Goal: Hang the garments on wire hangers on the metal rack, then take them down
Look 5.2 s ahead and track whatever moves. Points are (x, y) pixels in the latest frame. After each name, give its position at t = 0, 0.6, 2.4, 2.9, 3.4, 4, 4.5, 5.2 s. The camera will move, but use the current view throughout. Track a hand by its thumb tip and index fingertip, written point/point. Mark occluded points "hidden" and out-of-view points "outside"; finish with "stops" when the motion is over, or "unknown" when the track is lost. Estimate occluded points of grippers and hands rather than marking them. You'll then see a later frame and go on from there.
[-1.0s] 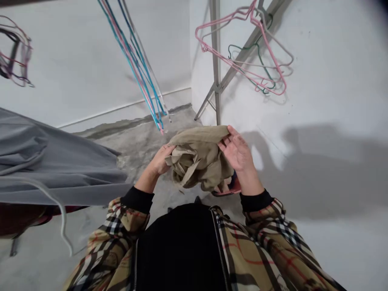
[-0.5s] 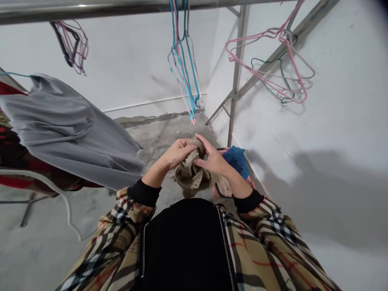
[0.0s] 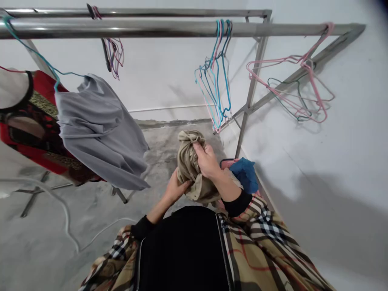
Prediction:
khaki shirt: (193, 166) (129, 165) (154, 178) (159, 183) (169, 164) (175, 177) (172, 180) (184, 176)
turquoise wire hanger: (207, 87) (207, 87) (203, 183) (209, 179) (204, 174) (196, 155) (185, 152) (168, 160)
left hand: (191, 179)/(183, 163) (106, 143)/(106, 137) (148, 146)/(148, 150) (151, 150)/(155, 149) (186, 178)/(189, 179) (168, 161)/(172, 154) (162, 161)/(162, 153) (154, 171)/(153, 167)
right hand: (194, 140)/(186, 137) (191, 140)/(185, 131) (207, 187)/(200, 189) (211, 180)/(204, 184) (186, 170)/(182, 174) (209, 166)/(209, 169) (201, 173)/(200, 173) (222, 160)/(222, 158)

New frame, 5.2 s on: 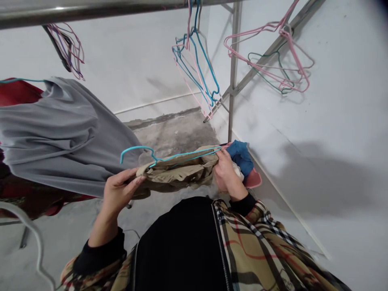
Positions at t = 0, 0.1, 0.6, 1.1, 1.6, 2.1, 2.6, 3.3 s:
khaki shirt: (179, 174) (179, 174) (176, 174) (174, 171) (179, 171) (180, 169) (182, 164) (155, 142)
turquoise wire hanger: (159, 160) (160, 162) (151, 156) (159, 155) (168, 155) (188, 140) (196, 134) (137, 104)
left hand: (144, 175)/(144, 171) (143, 177)/(144, 174) (135, 173)/(136, 169) (143, 168)/(145, 165) (152, 166)/(154, 165) (132, 164)/(135, 164) (113, 161)/(104, 156) (176, 171)/(170, 155)
right hand: (214, 149)/(214, 147) (215, 148)/(216, 146) (211, 165)/(208, 161) (202, 155)/(195, 155) (192, 155)/(187, 157) (209, 145)/(204, 146) (215, 144)/(210, 143) (155, 164)/(150, 140)

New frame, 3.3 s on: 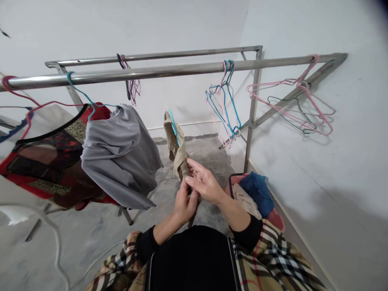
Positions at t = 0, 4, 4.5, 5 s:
khaki shirt: (180, 160) (165, 137) stops
turquoise wire hanger: (175, 128) (147, 90) stops
white lace top: (246, 200) (199, 198) (226, 194) (216, 208)
right hand: (186, 178)/(182, 157) (229, 176)/(223, 181) unknown

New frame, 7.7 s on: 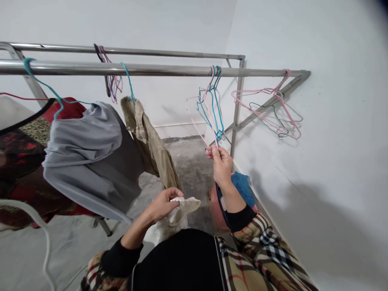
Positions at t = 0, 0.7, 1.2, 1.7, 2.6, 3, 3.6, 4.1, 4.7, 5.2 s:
white lace top: (175, 218) (187, 200) (175, 194) (174, 189) (193, 207) (188, 205) (189, 208) (194, 198) (195, 199) (193, 209)
light pink wire hanger: (204, 113) (208, 115) (182, 202) (214, 207) (204, 194) (200, 191) (207, 194) (184, 191) (187, 187) (189, 191)
left hand: (179, 204)/(182, 198) (178, 182)/(178, 187) (182, 174)/(181, 170) (168, 163)/(167, 166) (193, 196)/(202, 189) (196, 195)/(200, 188) (199, 199)/(203, 194) (182, 195)/(184, 193) (180, 192)/(182, 191) (187, 195)/(189, 194)
right hand: (214, 148)/(210, 148) (238, 181)/(231, 183) (219, 212)/(221, 220) (246, 230)/(253, 246) (230, 189)/(238, 199) (225, 191)/(224, 185) unknown

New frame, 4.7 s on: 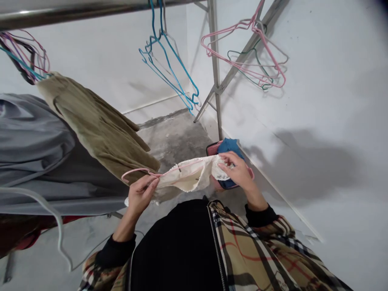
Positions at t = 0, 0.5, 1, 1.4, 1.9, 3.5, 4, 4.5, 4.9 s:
white lace top: (185, 177) (182, 187) (218, 185) (207, 165) (144, 119) stops
light pink wire hanger: (164, 173) (166, 177) (197, 160) (187, 124) (91, 22) hidden hidden (106, 65) (106, 65)
plain white garment: (221, 171) (221, 171) (221, 171) (221, 171) (221, 171) hidden (223, 155) (201, 173) (201, 166)
left hand: (157, 180)/(161, 177) (162, 182)/(168, 179) (147, 176)/(146, 163) (135, 171)/(120, 155) (147, 177)/(140, 162) (202, 172)/(199, 172) (202, 164)/(203, 169) (202, 156)/(207, 160) (199, 157)/(203, 162)
right hand: (216, 166)/(215, 157) (208, 178)/(206, 180) (236, 170)/(232, 170) (224, 149)/(219, 143) (138, 96)/(126, 69) unknown

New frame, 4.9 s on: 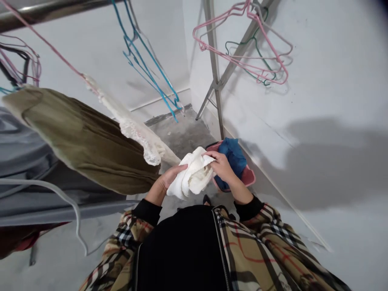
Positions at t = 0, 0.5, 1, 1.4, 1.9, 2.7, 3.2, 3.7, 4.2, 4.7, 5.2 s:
plain white garment: (193, 173) (188, 177) (189, 180) (181, 183) (171, 189) (162, 190) (166, 186) (171, 202) (168, 197) (173, 200) (149, 212)
left hand: (188, 165)/(194, 170) (187, 177)/(185, 166) (167, 176)/(173, 168) (152, 163)/(153, 159) (151, 169)/(153, 164) (135, 173)/(137, 167) (152, 179)/(155, 175) (178, 186)/(180, 178) (161, 178)/(164, 175) (170, 191)/(174, 185) (161, 193)/(166, 195)
right hand: (206, 160)/(202, 156) (188, 164)/(180, 153) (215, 159)/(206, 147) (225, 160)/(217, 157) (208, 176)/(217, 174) (205, 167)/(206, 168) (198, 161)/(200, 163) (166, 183)/(167, 181) (189, 175)/(189, 176) (180, 175)/(181, 176) (154, 115)/(151, 96)

